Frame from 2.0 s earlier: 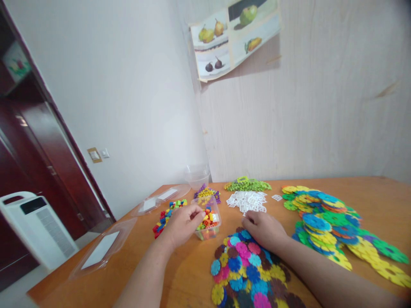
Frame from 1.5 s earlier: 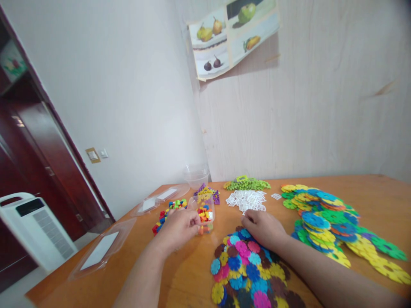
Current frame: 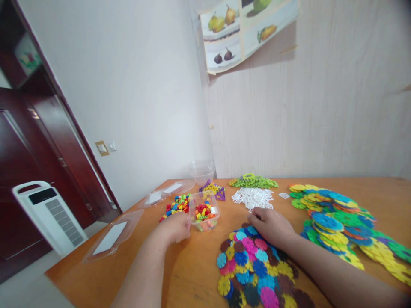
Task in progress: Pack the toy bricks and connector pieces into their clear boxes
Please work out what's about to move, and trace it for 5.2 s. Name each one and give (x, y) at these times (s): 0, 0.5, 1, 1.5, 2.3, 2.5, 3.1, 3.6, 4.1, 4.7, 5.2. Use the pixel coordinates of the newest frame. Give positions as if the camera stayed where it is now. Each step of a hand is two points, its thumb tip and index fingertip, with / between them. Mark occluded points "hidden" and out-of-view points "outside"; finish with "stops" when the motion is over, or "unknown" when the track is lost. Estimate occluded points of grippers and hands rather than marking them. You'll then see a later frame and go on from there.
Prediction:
white toy brick: hidden hidden hidden hidden (181, 219) (181, 219) (181, 219) (181, 219) (185, 209) (190, 195) (212, 226)
left hand: (184, 238)/(187, 237) (191, 201)/(190, 201) (189, 208)/(190, 204) (179, 229)/(181, 225) (183, 205)/(181, 203) (178, 224)/(177, 222) (178, 223)/(179, 222) (183, 202)/(183, 202) (180, 219)/(182, 220) (185, 194)/(184, 195) (180, 216)/(177, 214)

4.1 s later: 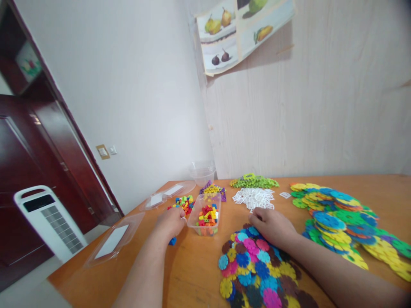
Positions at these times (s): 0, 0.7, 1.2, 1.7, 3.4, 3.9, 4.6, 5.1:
white toy brick: (186, 210) (191, 197) (213, 227) stops
left hand: (181, 221)/(183, 221) (186, 196)/(184, 197) (181, 218)/(178, 216) (180, 218)/(180, 216) (149, 208)/(154, 209) (154, 214)/(161, 216) (157, 212)/(166, 215) (171, 202)/(173, 202)

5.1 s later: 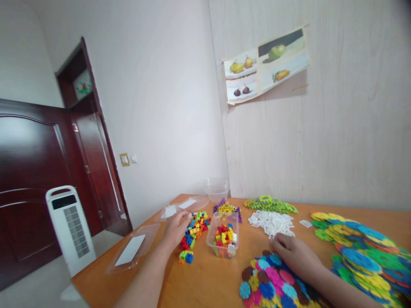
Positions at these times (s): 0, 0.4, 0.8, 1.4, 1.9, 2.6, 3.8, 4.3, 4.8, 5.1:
blue toy brick: hidden hidden hidden (190, 218) (190, 218) (190, 218) hidden (218, 222) (220, 227) (220, 227)
lime green toy brick: hidden hidden hidden hidden hidden hidden (195, 230) (195, 230) (197, 229) (199, 221)
left hand: (191, 215)/(191, 216) (211, 216)/(207, 211) (212, 220)/(208, 222) (208, 231)/(205, 231) (206, 236)/(206, 240) (209, 238)/(208, 239) (191, 221)/(194, 221) (201, 206)/(203, 202) (196, 233)/(198, 230) (199, 224)/(201, 221)

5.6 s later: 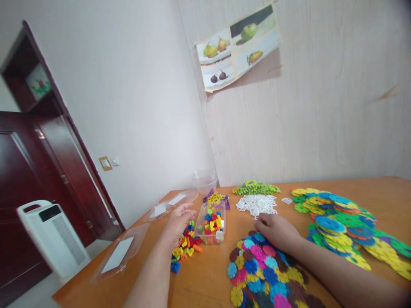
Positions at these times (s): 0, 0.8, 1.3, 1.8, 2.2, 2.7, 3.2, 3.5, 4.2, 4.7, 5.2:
red toy brick: hidden hidden hidden hidden hidden hidden hidden hidden (197, 240) (197, 237) (203, 218)
left hand: (193, 213)/(193, 207) (192, 210)/(190, 211) (191, 239)/(192, 233) (188, 245)/(194, 237) (193, 236)/(194, 229) (190, 210)/(188, 204) (195, 241)/(195, 236) (194, 240)/(195, 239) (193, 234)/(195, 232) (196, 240)/(196, 238) (193, 212)/(193, 206)

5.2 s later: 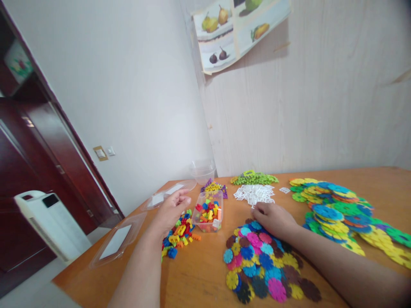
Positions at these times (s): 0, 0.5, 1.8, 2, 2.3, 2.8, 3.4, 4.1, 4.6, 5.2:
yellow toy brick: hidden hidden (188, 203) (201, 204) (205, 209) (205, 209) (205, 209) hidden hidden hidden
left hand: (189, 201)/(189, 195) (191, 222)/(188, 222) (188, 203)/(186, 201) (187, 196)/(186, 191) (194, 215)/(195, 211) (191, 213)/(190, 211) (189, 203)/(190, 199) unknown

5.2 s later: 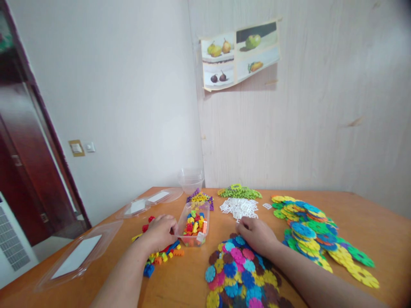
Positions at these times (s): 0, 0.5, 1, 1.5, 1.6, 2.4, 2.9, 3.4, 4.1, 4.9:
left hand: (175, 237)/(175, 237) (174, 213)/(174, 213) (177, 239)/(179, 237) (176, 230)/(177, 230) (175, 219)/(176, 218) (196, 219)/(202, 225) (187, 211)/(188, 222) (176, 209)/(178, 213) (173, 223)/(175, 221) (172, 226)/(177, 223)

